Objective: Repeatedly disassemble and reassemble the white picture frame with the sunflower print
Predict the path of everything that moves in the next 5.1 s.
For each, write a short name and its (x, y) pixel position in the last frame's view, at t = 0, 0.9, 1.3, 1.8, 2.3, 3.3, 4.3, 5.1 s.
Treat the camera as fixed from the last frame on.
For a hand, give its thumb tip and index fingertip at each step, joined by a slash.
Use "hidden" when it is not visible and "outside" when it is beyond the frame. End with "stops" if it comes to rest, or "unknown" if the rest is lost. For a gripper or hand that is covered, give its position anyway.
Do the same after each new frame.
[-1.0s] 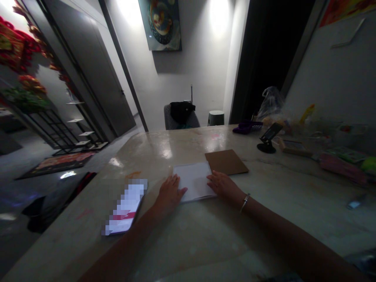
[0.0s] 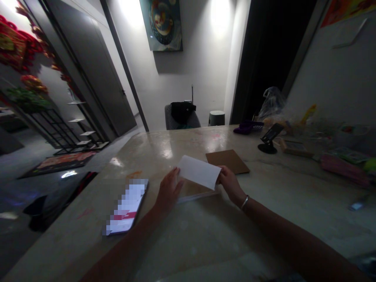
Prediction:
sunflower print: (199, 172) (195, 174) (190, 178) (191, 180) (192, 181) (196, 181) (197, 181) (182, 188)
brown backing board with stand: (227, 162) (227, 162) (227, 162) (227, 162) (227, 162) (227, 162) (225, 156) (200, 175)
left hand: (182, 180)/(179, 169) (181, 179)/(183, 175) (171, 176)/(171, 169) (173, 179)/(176, 176) (175, 182)/(178, 180) (178, 185)/(182, 178) (180, 186)/(183, 180) (181, 184)/(185, 179)
right hand: (215, 171)/(214, 170) (213, 171)/(210, 168) (207, 183)/(204, 179) (210, 185)/(207, 184) (212, 186)/(210, 181) (214, 179)/(214, 181) (231, 159)/(231, 158) (208, 181)/(206, 184)

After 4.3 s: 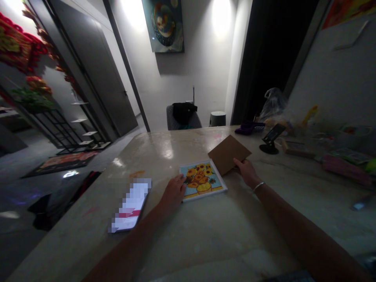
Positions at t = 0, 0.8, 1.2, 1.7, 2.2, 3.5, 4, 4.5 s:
sunflower print: (201, 180) (187, 186) (187, 186) hidden hidden hidden hidden hidden
brown backing board with stand: (229, 155) (205, 174) (206, 175) (203, 175) (204, 176) (203, 178) stops
left hand: (184, 184)/(187, 179) (185, 183)/(189, 178) (185, 184)/(185, 175) (184, 182)/(186, 175) (185, 183)/(186, 175) (184, 182)/(188, 176) (185, 183)/(189, 177) (193, 197)/(187, 177)
right hand: (234, 159)/(234, 158) (212, 180)/(210, 182) (222, 172)/(220, 166) (220, 171)/(218, 164) (220, 170)/(218, 165) (219, 174)/(217, 168) (220, 176)/(217, 171) (223, 190)/(216, 173)

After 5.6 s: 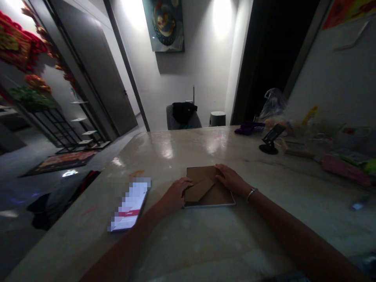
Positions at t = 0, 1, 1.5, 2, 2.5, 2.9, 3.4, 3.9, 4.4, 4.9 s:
white picture frame: (207, 186) (208, 187) (207, 187) (206, 187) (206, 186) (206, 185) (200, 178) (212, 185) (205, 186) (203, 187)
brown backing board with stand: (207, 186) (208, 187) (207, 186) (206, 186) (206, 186) (206, 184) (201, 175) hidden hidden hidden
left hand: (182, 196)/(195, 185) (187, 184)/(188, 178) (185, 184)/(187, 176) (188, 184)/(183, 165) (185, 180)/(185, 166) (184, 181)/(184, 172) (187, 178)/(182, 160) (202, 196)/(202, 180) (194, 193)/(194, 181) (187, 177)/(191, 178)
right hand: (217, 177)/(214, 168) (220, 175)/(218, 166) (220, 174)/(217, 164) (219, 176)/(218, 159) (219, 174)/(213, 165) (218, 178)/(215, 169) (210, 184)/(206, 173) (213, 180)/(210, 186) (222, 177)/(219, 179) (220, 168)/(221, 180)

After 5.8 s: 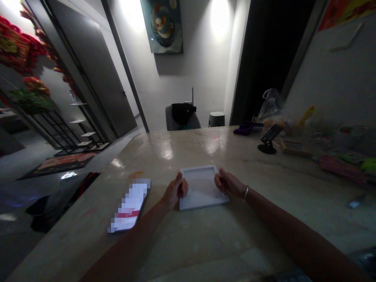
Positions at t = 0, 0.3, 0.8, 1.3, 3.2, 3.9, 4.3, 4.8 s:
white picture frame: (202, 187) (202, 187) (203, 187) (203, 184) (200, 166) (204, 186) (200, 182) (205, 185)
brown backing board with stand: hidden hidden hidden hidden (211, 172) (204, 184) (200, 179) (205, 182)
left hand: (180, 173)/(183, 191) (179, 174)/(182, 189) (184, 185)/(185, 179) (187, 186)/(187, 178) unknown
right hand: (221, 169)/(220, 186) (220, 166)/(220, 180) (218, 174)/(218, 176) (218, 171)/(217, 169) (213, 202)/(198, 191) (209, 187)/(206, 168) (212, 182)/(207, 174) (209, 192)/(207, 173)

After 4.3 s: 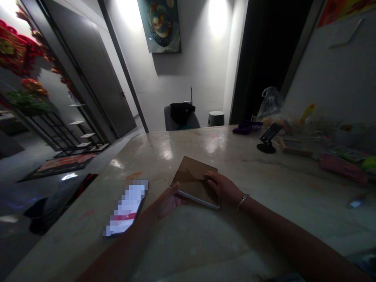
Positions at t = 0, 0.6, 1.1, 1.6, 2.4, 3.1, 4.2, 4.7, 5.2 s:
white picture frame: (196, 184) (201, 187) (206, 188) (202, 191) (200, 197) (207, 187) (204, 191) (204, 194) (202, 197)
brown backing board with stand: (196, 181) (201, 184) (206, 186) (201, 189) (199, 195) (206, 185) (203, 189) (202, 191) (199, 193)
left hand: (179, 184)/(193, 186) (185, 183)/(185, 178) (190, 190)/(190, 181) unknown
right hand: (208, 183)/(203, 175) (206, 194)/(204, 174) (211, 186)/(202, 175) (208, 186)/(201, 180) (205, 190)/(199, 183) (209, 179)/(204, 173) (207, 182)/(202, 176) (208, 183)/(199, 178) (208, 187)/(197, 178)

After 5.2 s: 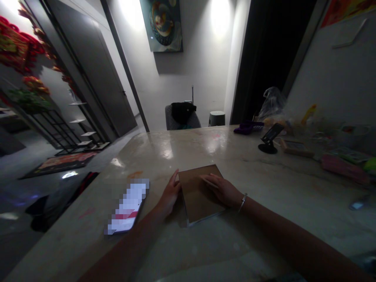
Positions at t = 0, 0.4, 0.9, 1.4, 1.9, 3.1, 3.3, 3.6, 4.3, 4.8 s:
white picture frame: (204, 196) (205, 199) (206, 195) (191, 189) (191, 190) (198, 189) stops
sunflower print: hidden hidden (205, 193) (192, 187) (191, 188) (198, 187) (198, 187) (196, 184) (197, 183) (209, 172)
brown backing board with stand: (203, 192) (202, 196) (218, 168) (228, 165) stops
left hand: (187, 182)/(178, 170) (181, 179)/(180, 176) (181, 178)/(178, 174) (174, 177)/(171, 169) (175, 183)/(172, 169) (190, 192)/(185, 180) (191, 192)/(186, 182) (191, 193)/(186, 181) (191, 190)/(189, 179) (187, 184)/(189, 178)
right hand: (210, 186)/(199, 178) (206, 187)/(197, 180) (221, 167)/(216, 173) (229, 164)/(225, 163) (216, 178)/(212, 179) (211, 186)/(208, 175) (209, 188)/(207, 177) (206, 190)/(204, 177) (207, 185)/(203, 175) (223, 166)/(217, 168)

